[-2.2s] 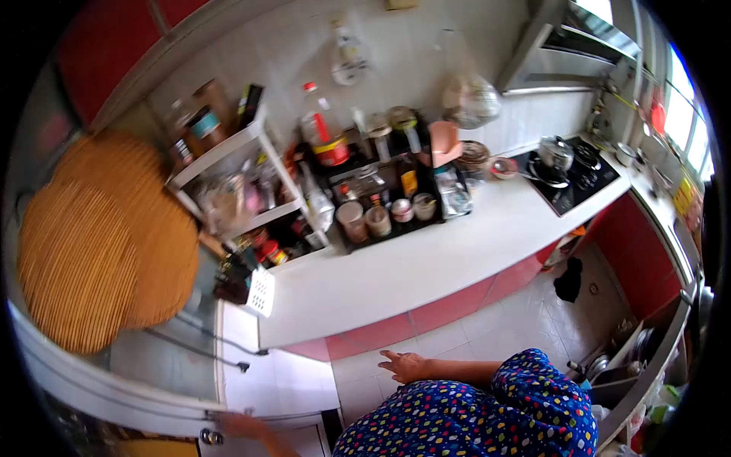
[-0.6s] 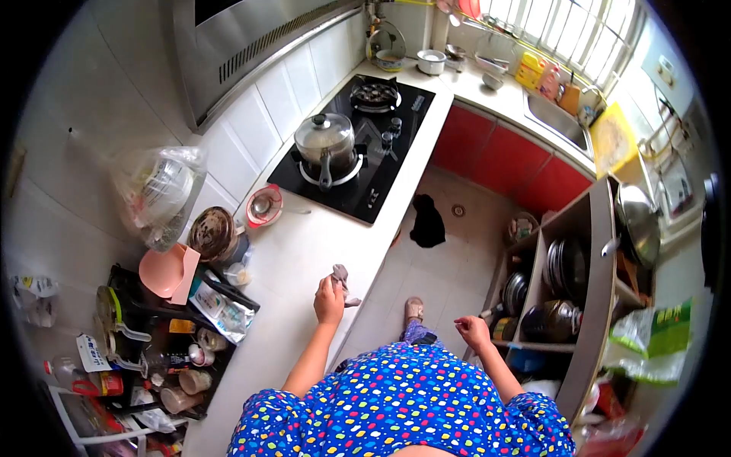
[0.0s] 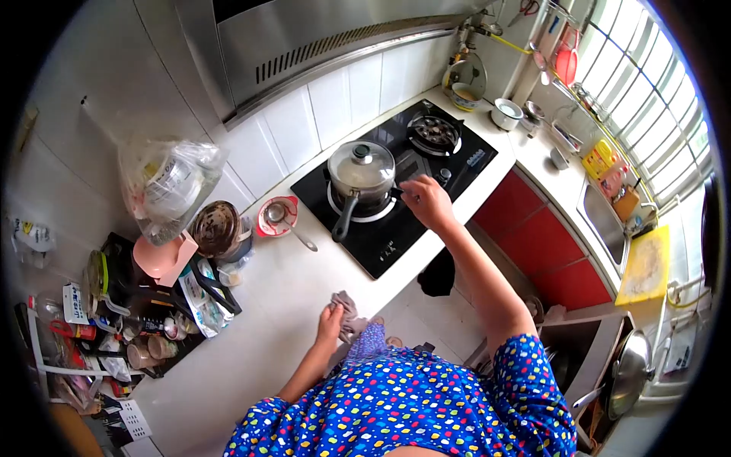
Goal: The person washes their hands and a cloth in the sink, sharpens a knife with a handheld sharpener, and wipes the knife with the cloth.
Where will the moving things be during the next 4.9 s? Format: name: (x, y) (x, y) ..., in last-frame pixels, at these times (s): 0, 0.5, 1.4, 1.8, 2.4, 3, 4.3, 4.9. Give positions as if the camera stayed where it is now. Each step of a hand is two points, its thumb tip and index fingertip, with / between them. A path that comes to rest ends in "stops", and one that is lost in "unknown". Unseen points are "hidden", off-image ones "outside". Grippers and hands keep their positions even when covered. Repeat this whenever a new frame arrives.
grey-pink cloth: (347, 314) (308, 316) (350, 300) (446, 251) (577, 192) (620, 176) (628, 184) (618, 180)
left hand: (339, 305)/(344, 306) (303, 310)/(308, 309) (345, 293)/(348, 292) (448, 247)/(446, 247) (578, 190)/(578, 192) (612, 177)/(616, 176) (621, 182)/(623, 185) (616, 178)/(616, 185)
right hand: (407, 198)/(406, 189) (355, 163)/(371, 153) (391, 189)/(398, 179) (511, 266)/(514, 268) (589, 235)/(590, 233) (623, 174)/(624, 173) (638, 177)/(637, 178) (622, 178)/(619, 177)

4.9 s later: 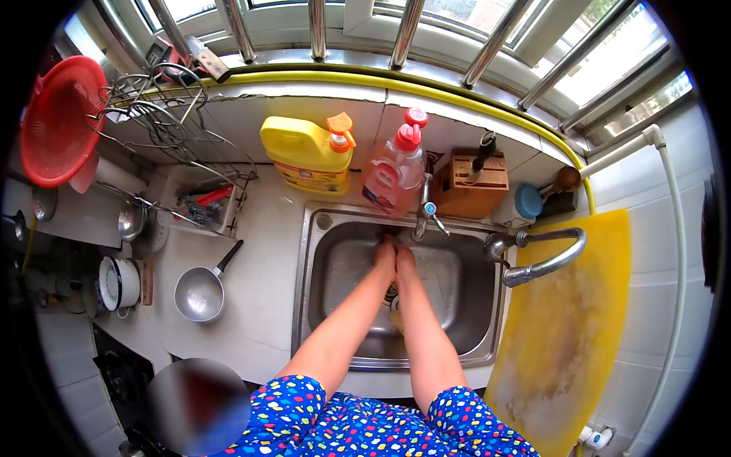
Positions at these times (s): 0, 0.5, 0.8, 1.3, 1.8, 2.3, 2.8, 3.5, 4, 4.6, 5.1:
grey-pink cloth: (391, 241) (387, 238) (395, 247) (398, 248) (389, 245) (392, 253) (399, 262) (397, 273) (399, 294) (396, 289) (348, 302)
left hand: (387, 235)/(396, 241) (382, 232)/(394, 234) (398, 245)/(398, 240) (395, 233)/(396, 238) (375, 228)/(377, 237) (397, 242)/(397, 236) (381, 238)/(393, 246) (395, 255)/(396, 259) (363, 290)/(361, 270) (350, 305)/(375, 281) (357, 297)/(366, 281)
right hand: (396, 242)/(389, 238) (391, 240)/(387, 238) (402, 237)/(394, 238) (405, 241)/(398, 245) (408, 241)/(406, 244) (400, 253)/(405, 241) (416, 250)/(406, 245) (409, 255)/(405, 263) (431, 263)/(416, 260) (447, 250)/(441, 248) (440, 243)/(460, 217)

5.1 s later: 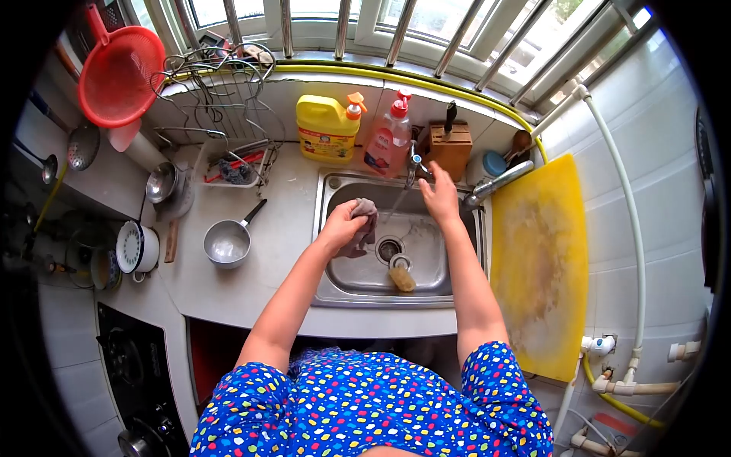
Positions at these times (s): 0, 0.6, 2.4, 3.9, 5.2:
grey-pink cloth: (361, 225) (374, 212) (410, 217) (403, 244) (396, 238)
left hand: (368, 220)/(374, 208) (355, 197)/(357, 192) (400, 200)/(399, 194) (402, 239)/(394, 229) (394, 236)/(391, 221)
right hand: (423, 178)/(434, 161) (398, 206)/(391, 203) (418, 213)/(394, 203) (406, 230)/(392, 232) (401, 223)/(385, 217)

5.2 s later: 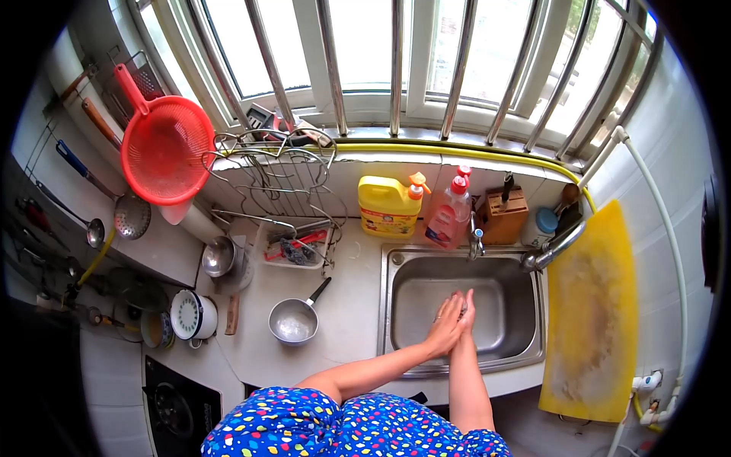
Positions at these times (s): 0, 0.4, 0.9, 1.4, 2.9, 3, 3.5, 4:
grey-pink cloth: (463, 308) (460, 306) (447, 311) (432, 316) (462, 310) (459, 309) (440, 304) hidden
left hand: (461, 308)/(457, 292) (453, 305)/(448, 292) (455, 295)/(444, 280) (443, 285)/(431, 278) (462, 307)/(460, 289) (454, 290)/(450, 278) (445, 285)/(444, 278) (450, 301)/(454, 292)
right hand: (466, 293)/(450, 288) (465, 294)/(452, 292) (451, 296)/(441, 289) (447, 299)/(434, 290) (464, 291)/(453, 289) (456, 297)/(448, 290) (450, 299)/(447, 289) (456, 300)/(456, 291)

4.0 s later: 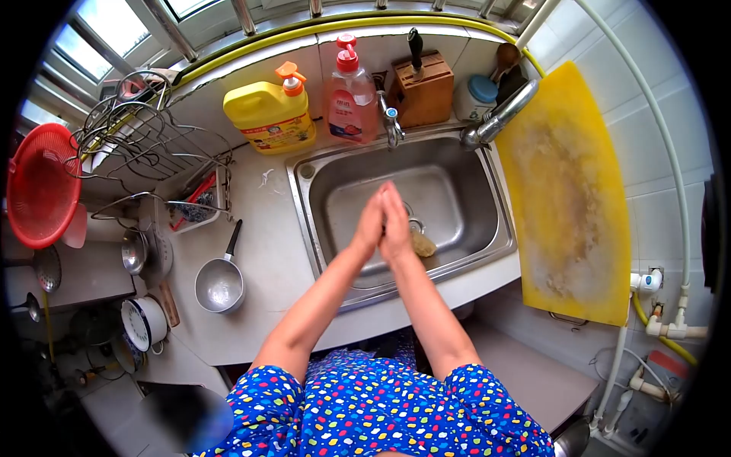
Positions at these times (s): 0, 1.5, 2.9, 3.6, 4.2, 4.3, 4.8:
grey-pink cloth: hidden (388, 179) (393, 216) (394, 212) (394, 208) (392, 205) (382, 179)
left hand: (383, 199)/(386, 186) (381, 164)/(388, 165) (389, 202)/(384, 192) (396, 197)/(390, 184) (399, 207)/(398, 200) (397, 202)/(396, 200) (369, 167)/(380, 169)
right hand: (389, 195)/(388, 183) (405, 133)/(406, 126) (398, 206)/(386, 200) (396, 194)/(387, 191) (401, 190)/(383, 189) (401, 189)/(382, 189) (389, 172)/(388, 167)

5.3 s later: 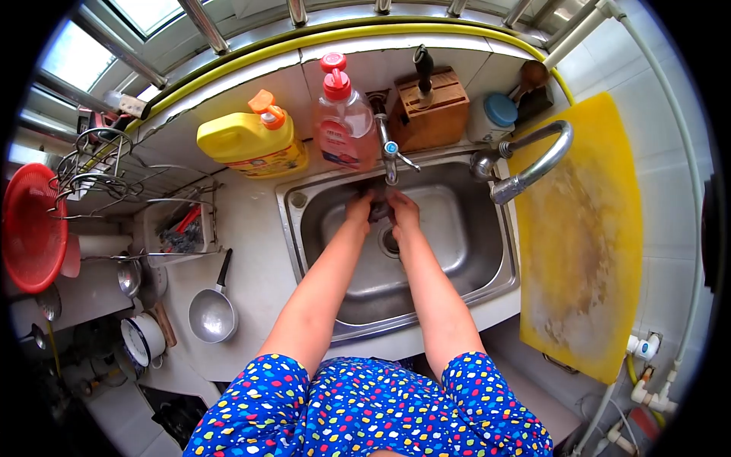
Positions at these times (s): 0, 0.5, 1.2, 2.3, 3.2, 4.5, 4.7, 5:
grey-pink cloth: (380, 208) (396, 246) (390, 245) (392, 246) (372, 206) hidden hidden (403, 251)
left hand: (372, 191)/(375, 192) (390, 234)/(393, 229) (388, 225)/(395, 227) (400, 243)/(400, 243) (361, 200)/(373, 203) (390, 236)/(384, 224) (395, 235)/(394, 227) (403, 259)/(404, 245)
right hand: (388, 197)/(391, 188) (403, 229)/(387, 228) (395, 249)/(391, 235) (408, 235)/(386, 228) (388, 190)/(384, 187) (391, 242)/(383, 237) (399, 240)/(396, 231) (412, 232)/(390, 230)

